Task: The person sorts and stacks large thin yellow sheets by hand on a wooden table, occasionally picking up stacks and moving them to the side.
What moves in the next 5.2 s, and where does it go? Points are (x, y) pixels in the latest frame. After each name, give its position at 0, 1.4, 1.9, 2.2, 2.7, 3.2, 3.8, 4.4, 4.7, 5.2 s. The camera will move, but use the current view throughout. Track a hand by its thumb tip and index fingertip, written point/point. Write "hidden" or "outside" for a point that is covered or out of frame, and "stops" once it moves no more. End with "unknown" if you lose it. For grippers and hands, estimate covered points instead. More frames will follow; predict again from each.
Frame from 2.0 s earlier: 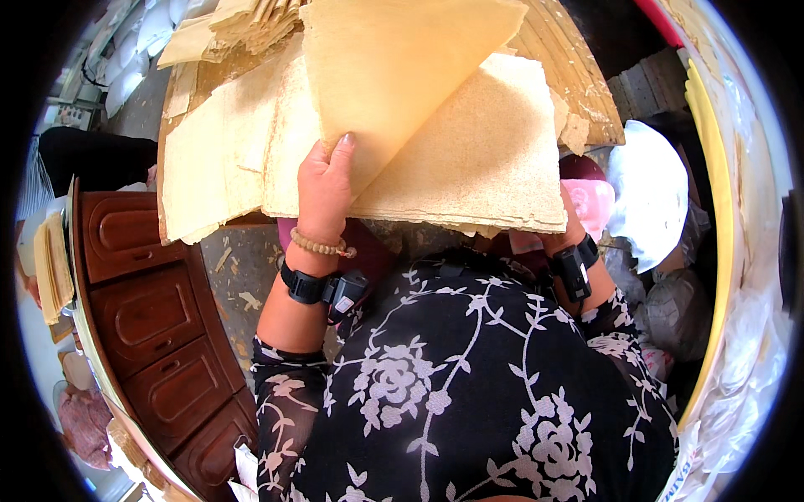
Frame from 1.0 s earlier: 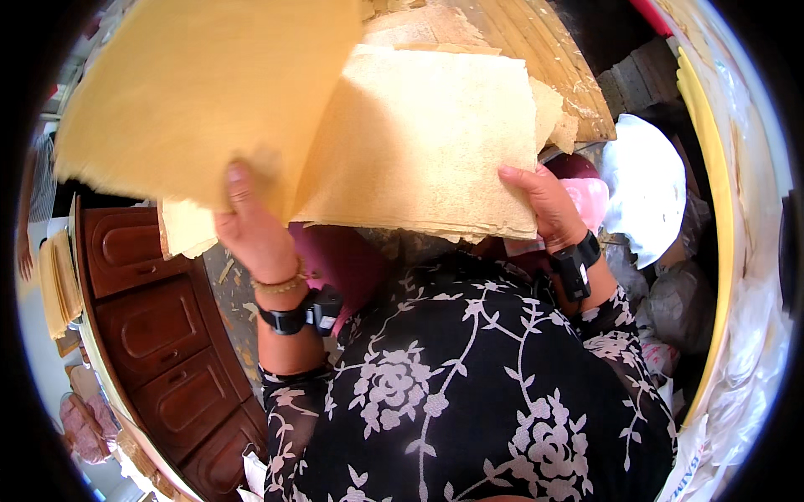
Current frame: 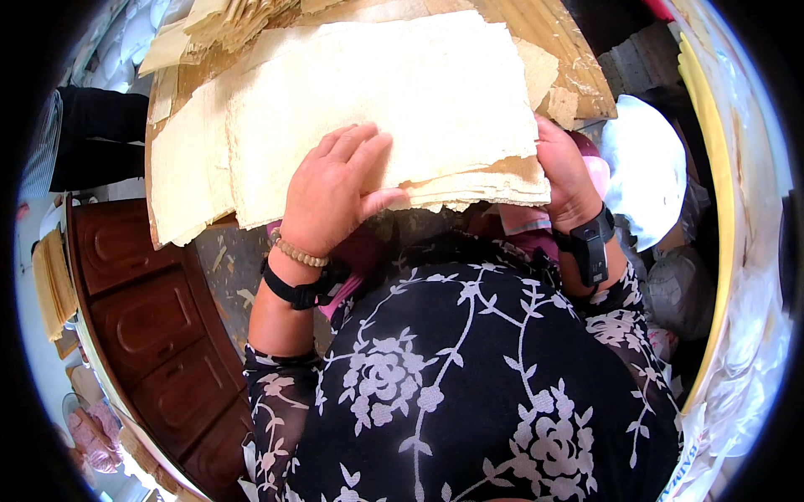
stack of large yellow sheets: (383, 110) (388, 104) (194, 104) (215, 97) (139, 163) (155, 108) (183, 75) outside outside (427, 86)
bunch of ragged yellow sheets: hidden hidden (424, 109) (419, 101) (423, 97) (457, 78) (675, 45) hidden hidden hidden
left hand: (399, 188)/(387, 134) (398, 172)/(401, 144) (157, 167)/(180, 152) (179, 147)/(200, 125) (68, 263)/(72, 230) (70, 229)/(68, 209) (127, 179)/(125, 165) (383, 63)/(370, 50) (527, 19)/outside (455, 177)/(467, 148)
right hand: (517, 106)/(482, 104) (494, 131)/(476, 109) (499, 146)/(491, 131) (485, 131)/(475, 127) (534, 136)/(522, 126) (548, 101)/(533, 87) (726, 81)/(714, 63) (746, 208)/(746, 204) (696, 127)/(674, 109) (564, 113)/(547, 111)

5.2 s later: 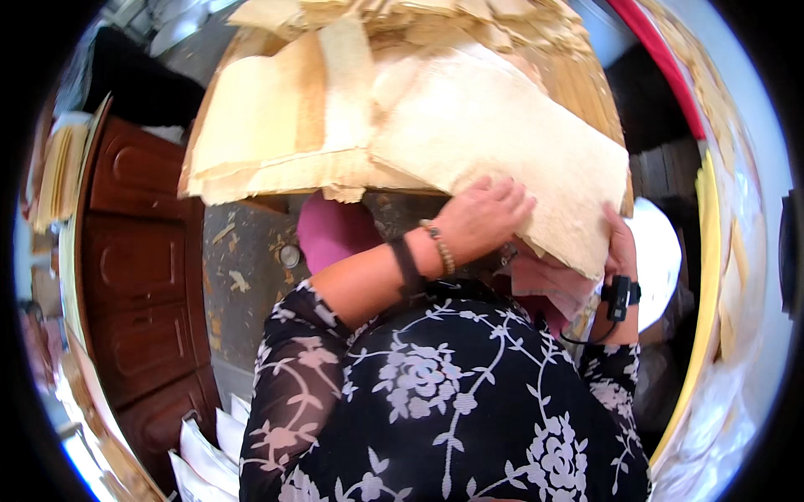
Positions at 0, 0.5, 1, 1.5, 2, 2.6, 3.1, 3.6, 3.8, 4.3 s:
stack of large yellow sheets: (500, 144) (520, 143) (508, 135) (514, 143) (509, 140) (504, 143) (504, 143) (501, 141) (502, 138) (504, 134)
left hand: (510, 228)/(527, 207) (515, 203)/(530, 193) (509, 191)/(518, 184) (489, 203)/(500, 183) (302, 142)/(284, 116) (296, 134)/(306, 118) (265, 112)/(269, 113) (540, 190)/(552, 166) (561, 199)/(565, 185) (543, 160)/(542, 167)
right hand: (604, 203)/(589, 198) (615, 184)/(615, 175) (607, 164)/(611, 151) (610, 176)/(609, 170) (612, 167)/(613, 159) (618, 178)/(621, 168) (617, 181)/(620, 170) (611, 189)/(604, 182) (623, 178)/(610, 169) (631, 190)/(625, 179)

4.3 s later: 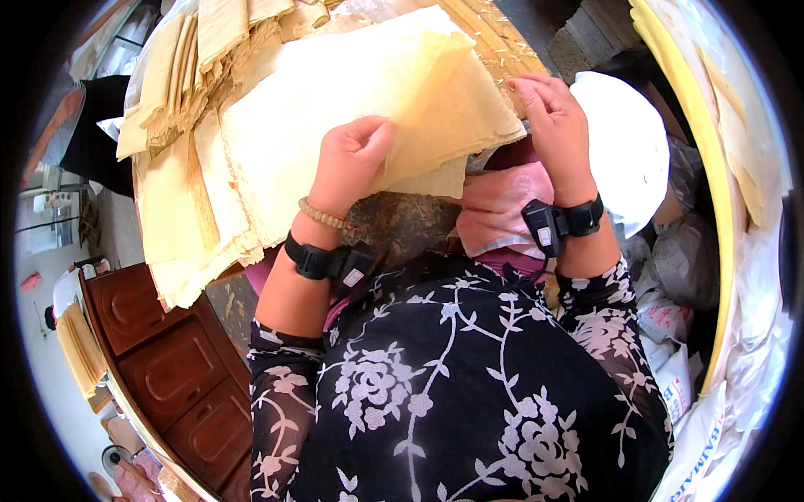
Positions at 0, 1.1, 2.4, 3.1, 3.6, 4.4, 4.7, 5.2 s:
stack of large yellow sheets: (358, 113) (347, 106) (330, 118) stops
yellow sheet with torn edge: hidden hidden (332, 127) (316, 128) (318, 125) (445, 10) (511, 4) (403, 52)
left hand: (389, 126)/(398, 131) (420, 118)/(416, 107) (263, 239)/(249, 235) (280, 231)/(283, 220) (274, 226)/(270, 220) (357, 127)/(339, 86) (363, 144)/(348, 107) (328, 150)/(299, 111)
right hand: (522, 87)/(516, 75) (452, 115)/(436, 117) (446, 152)/(447, 170) (309, 209)/(295, 175) (312, 179)/(295, 165) (485, 19)/(474, 7) (597, 27)/(575, 13) (377, 51)/(369, 42)

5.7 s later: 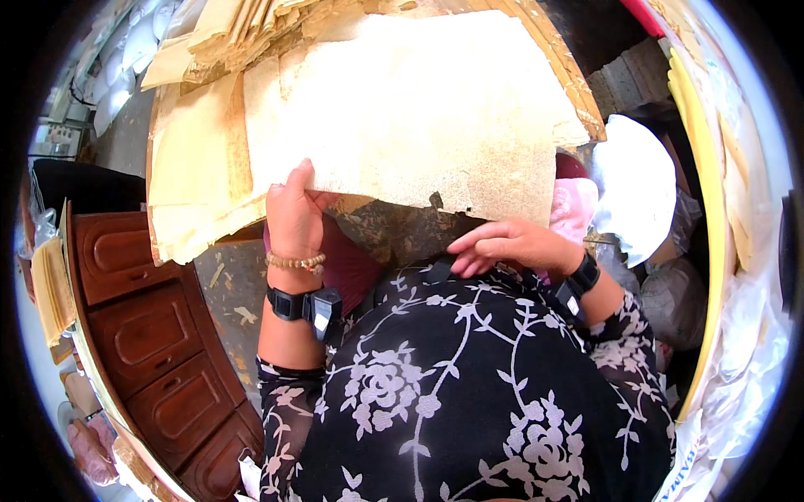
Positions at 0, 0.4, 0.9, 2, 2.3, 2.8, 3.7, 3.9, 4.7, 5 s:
yellow sheet with torn edge: (415, 119) (418, 113) (409, 105) (400, 86) (396, 82) (398, 84) (430, 147) (431, 127) (449, 115) (447, 112)
left hand: (304, 159)/(314, 154) (304, 172)/(313, 167) (313, 171)/(318, 176) (384, 114)/(370, 93) (366, 91)/(365, 78) (359, 88)/(342, 62) (374, 185)/(371, 141) (349, 113)/(352, 96) (464, 146)/(453, 90) (437, 138)/(438, 91)
right hand: (477, 253)/(454, 247) (544, 171)/(521, 173) (510, 131)/(525, 148) (439, 137)/(452, 96) (444, 89)/(452, 77) (438, 88)/(425, 59) (501, 166)/(485, 148) (521, 110)/(507, 111) (511, 98)/(529, 91) (471, 144)/(471, 98)

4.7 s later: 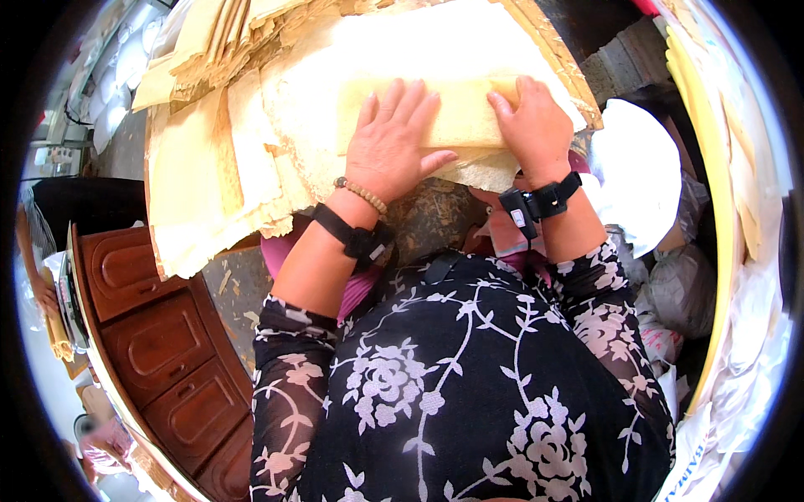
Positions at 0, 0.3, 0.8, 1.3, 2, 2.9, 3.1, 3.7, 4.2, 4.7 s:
stack of large yellow sheets: (415, 60) (415, 60) (415, 60) (415, 60) (416, 98) (509, 79) (620, 52) hidden hidden hidden
yellow sheet with torn edge: (433, 113) (430, 110) (438, 49) outside hidden hidden hidden hidden hidden hidden
large pale yellow sheet: hidden hidden hidden hidden hidden hidden (398, 94) (398, 94) (459, 129) (454, 109)
left hand: (451, 144)/(434, 87) (422, 138)/(419, 89) (353, 83)/(356, 63) (177, 13)/(171, 12) (373, 202)/(377, 156) (369, 201)/(370, 162) (354, 191)/(357, 157) (406, 184)/(412, 149) (465, 199)/(486, 186) (472, 223)/(484, 189)
right hand: (496, 90)/(516, 81) (458, 141)/(453, 94) (531, 57)/(526, 40) (534, 86)/(531, 79) (549, 78)/(546, 69) (534, 114)/(518, 110) (636, 86)/(619, 82) (693, 136)/(681, 128) (596, 113)/(541, 100) (570, 131)/(564, 121)

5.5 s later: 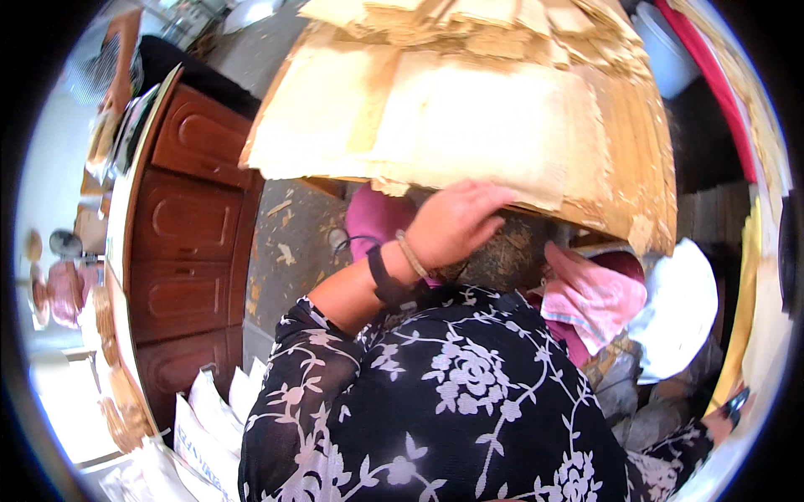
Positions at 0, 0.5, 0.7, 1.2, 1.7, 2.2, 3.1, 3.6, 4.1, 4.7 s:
small square yellow sheet: (320, 94) (333, 82) (326, 64) (348, 122) (418, 157) (453, 154) (475, 140) (472, 142) (722, 224) hidden
left hand: (494, 218)/(509, 194) (338, 111)/(328, 103) (287, 101)/(284, 104) (398, 143)/(399, 124) (455, 235)/(457, 214) (413, 252)/(416, 234) (421, 251)/(423, 235) (410, 260)/(414, 241) (354, 239)/(357, 224) (379, 223)/(381, 212)
right hand: (755, 332)/(757, 328) (742, 334)/(746, 327) (729, 253)/(731, 242) (527, 166)/(513, 165) (486, 166)/(485, 167) (504, 159)/(493, 153) (519, 137)/(515, 122) (527, 146)/(528, 155) (745, 264)/(742, 258) (752, 304)/(757, 303)

